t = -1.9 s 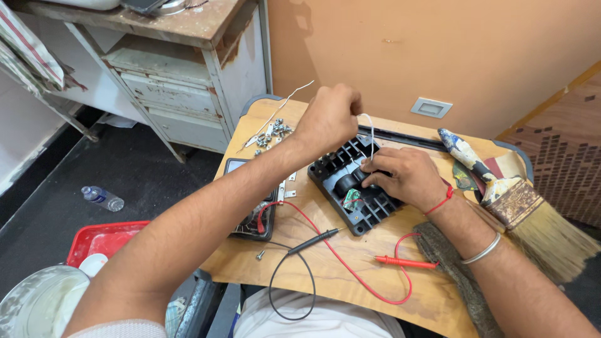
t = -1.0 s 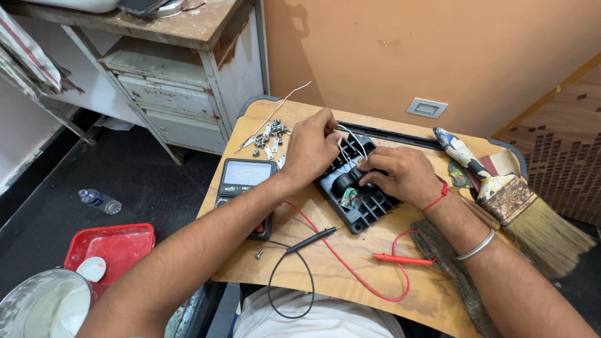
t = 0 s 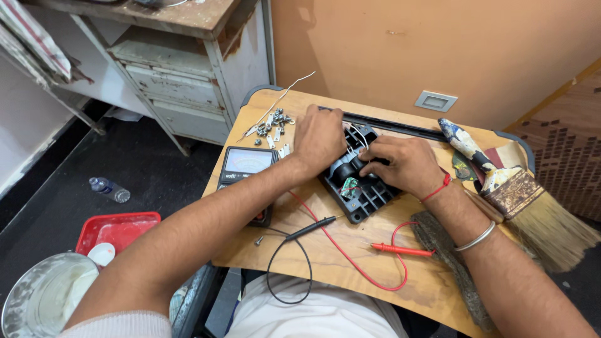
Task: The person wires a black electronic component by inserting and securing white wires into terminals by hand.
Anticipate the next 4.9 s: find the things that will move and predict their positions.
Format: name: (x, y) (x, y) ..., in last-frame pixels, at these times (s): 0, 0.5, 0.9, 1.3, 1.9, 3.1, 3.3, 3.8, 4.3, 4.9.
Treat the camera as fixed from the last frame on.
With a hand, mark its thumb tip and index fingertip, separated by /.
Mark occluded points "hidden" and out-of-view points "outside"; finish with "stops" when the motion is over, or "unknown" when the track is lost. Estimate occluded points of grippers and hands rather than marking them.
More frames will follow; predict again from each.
white wire: (358, 134) (356, 136) (356, 136) (357, 136) (365, 144) (368, 152) (367, 154) (366, 152) stops
left hand: (338, 129)/(336, 124) (329, 130)/(327, 126) (342, 133)/(334, 134) (339, 137)/(343, 134) (344, 142)/(334, 142) (366, 147)/(347, 144) (366, 153)/(346, 147) (359, 141)/(350, 140) (346, 149)/(343, 144) (349, 167)/(347, 153)
right hand: (362, 171)/(366, 159) (363, 174)/(367, 160) (364, 175)/(365, 160) (371, 168)/(366, 159) (380, 165)/(365, 161) (372, 166)/(377, 149) (371, 167)/(382, 151) (369, 165)/(386, 150) (370, 167)/(375, 151) (371, 170)/(371, 159)

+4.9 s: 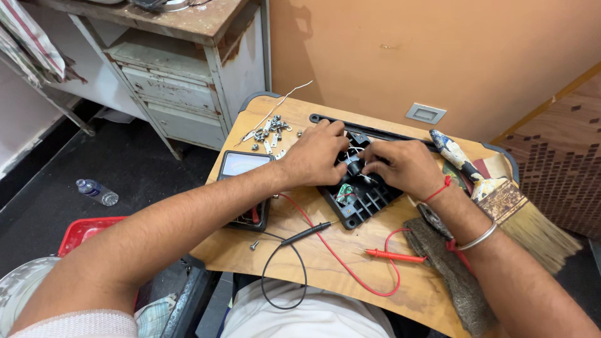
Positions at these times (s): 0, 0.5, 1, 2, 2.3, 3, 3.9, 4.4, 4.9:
white wire: (357, 152) (361, 170) (366, 175) (365, 171) (367, 170) (368, 168) (362, 155) (364, 152) (368, 154)
left hand: (344, 167)/(341, 153) (336, 159)/(341, 156) (353, 159)/(350, 148) (347, 156)/(346, 154) (351, 157)/(347, 154) (372, 153)/(350, 145) (348, 144)/(331, 143) (347, 144)/(350, 139) (342, 161)/(348, 153)
right hand: (364, 170)/(365, 159) (363, 172)/(357, 148) (363, 170)/(362, 150) (366, 169)/(370, 157) (366, 169)/(373, 159) (366, 167)/(374, 154) (363, 165)/(373, 155) (369, 175)/(364, 169) (373, 184)/(370, 177)

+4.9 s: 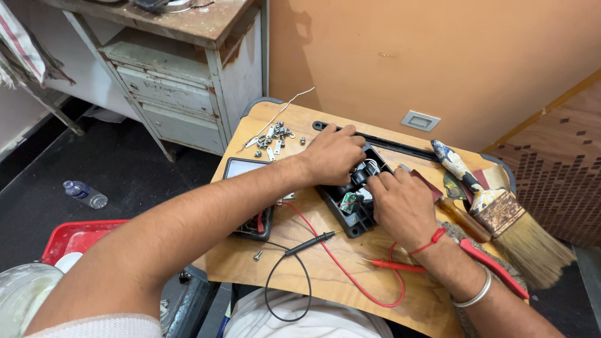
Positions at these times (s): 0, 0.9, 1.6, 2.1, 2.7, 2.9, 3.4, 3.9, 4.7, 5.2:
white wire: (373, 168) (376, 197) (370, 186) (372, 187) (374, 194) (373, 192) (368, 190) (370, 194) (372, 204) (374, 206)
left hand: (345, 174)/(351, 166) (348, 171)/(351, 163) (343, 173)/(352, 169) (349, 172)/(358, 167) (347, 169)/(350, 169) (349, 171)/(356, 169) (348, 169)/(355, 168) (345, 169)/(354, 169) (347, 176)/(363, 157) (368, 190)/(354, 174)
right hand: (378, 198)/(375, 191) (408, 227)/(398, 212) (403, 192)/(392, 194) (400, 203)/(385, 211) (411, 187)/(402, 216) (416, 187)/(398, 210) (402, 206)/(381, 209) (405, 195)/(402, 222) (393, 223)/(385, 192) (372, 191)/(380, 189)

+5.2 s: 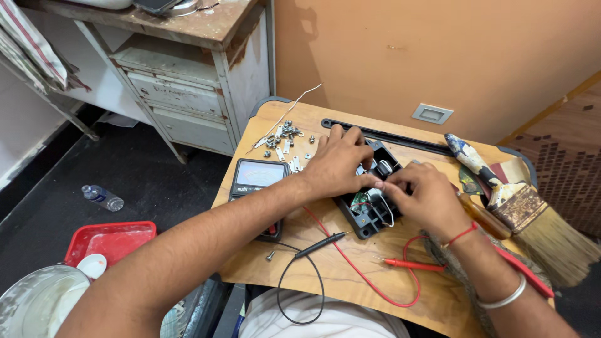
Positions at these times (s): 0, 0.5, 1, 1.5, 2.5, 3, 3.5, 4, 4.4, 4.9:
white wire: (384, 204) (373, 191) (376, 187) (378, 196) (375, 198) (378, 193) (383, 197) (389, 185) (385, 188) (380, 198)
left hand: (378, 188)/(362, 172) (378, 180)/(356, 167) (369, 165)/(354, 142) (380, 172)/(354, 142) (382, 175)/(353, 149) (381, 173)/(353, 140) (377, 175)/(353, 137) (380, 173)/(380, 147) (377, 182)/(367, 162) (381, 181)/(368, 163)
right hand: (382, 189)/(390, 186) (375, 195)/(382, 194) (376, 194)/(380, 195) (378, 186)/(379, 188) (379, 186)/(379, 185) (380, 186)/(381, 189) (401, 192)/(388, 177) (429, 175)/(414, 203) (415, 178)/(411, 203) (416, 184)/(423, 210)

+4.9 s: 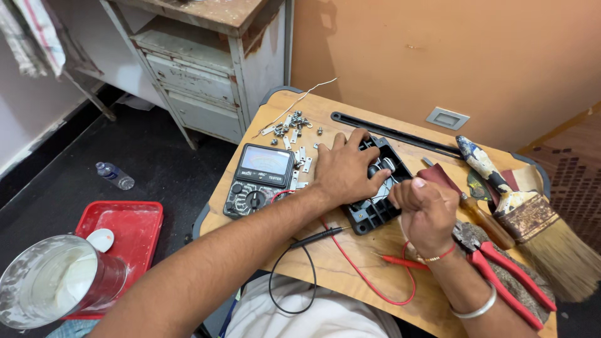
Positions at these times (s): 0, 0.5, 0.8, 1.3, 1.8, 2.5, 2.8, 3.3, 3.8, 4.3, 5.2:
black electronic component housing: (369, 186) (368, 187) (368, 186) (372, 189) (375, 188) (356, 219) (363, 215) (381, 201) (383, 187) (380, 188) (376, 191)
white wire: (383, 194) (385, 198) (386, 196) (391, 197) (389, 189) (362, 229) (371, 226) (394, 211) (395, 187) (398, 181) (363, 123)
left hand: (386, 178)/(374, 159) (388, 180)/(378, 161) (389, 181)/(382, 160) (392, 182)/(376, 149) (370, 169)/(378, 140) (345, 195)/(354, 160) (352, 190)/(360, 160) (370, 213)/(388, 189) (382, 186)/(386, 167) (379, 187)/(383, 170) (383, 177)/(377, 171)
right hand: (421, 183)/(426, 209) (429, 174)/(438, 205) (430, 175)/(440, 207) (440, 178)/(433, 206) (434, 180)/(427, 205) (398, 257)/(394, 285) (408, 253)/(398, 280) (431, 225)/(412, 237) (443, 184)/(421, 200) (436, 159)/(414, 174) (368, 101)/(362, 120)

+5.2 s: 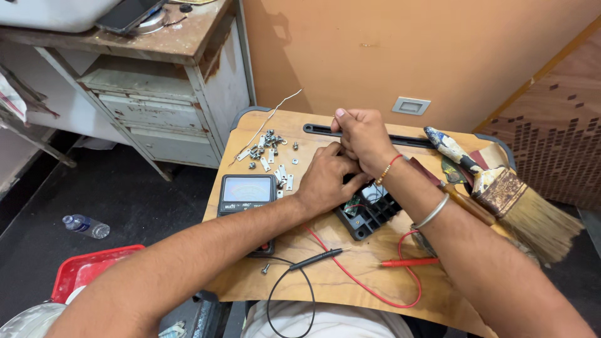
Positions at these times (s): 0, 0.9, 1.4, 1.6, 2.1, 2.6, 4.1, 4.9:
white wire: (340, 131) (360, 153) (352, 154) (347, 152) (343, 144) (363, 177) (364, 172) (370, 167)
left hand: (369, 180)/(362, 175) (347, 232)/(365, 187) (349, 226)/(366, 192) (347, 222)/(365, 189) (351, 225)/(357, 162) (351, 226)/(352, 166) (343, 159)/(344, 157) (363, 150)/(363, 144)
right hand: (340, 110)/(338, 129) (345, 125)/(337, 142) (333, 123)/(328, 129) (323, 130)/(321, 131) (379, 182)/(381, 176) (374, 193)/(370, 181) (375, 194)/(373, 185) (376, 196)/(374, 184)

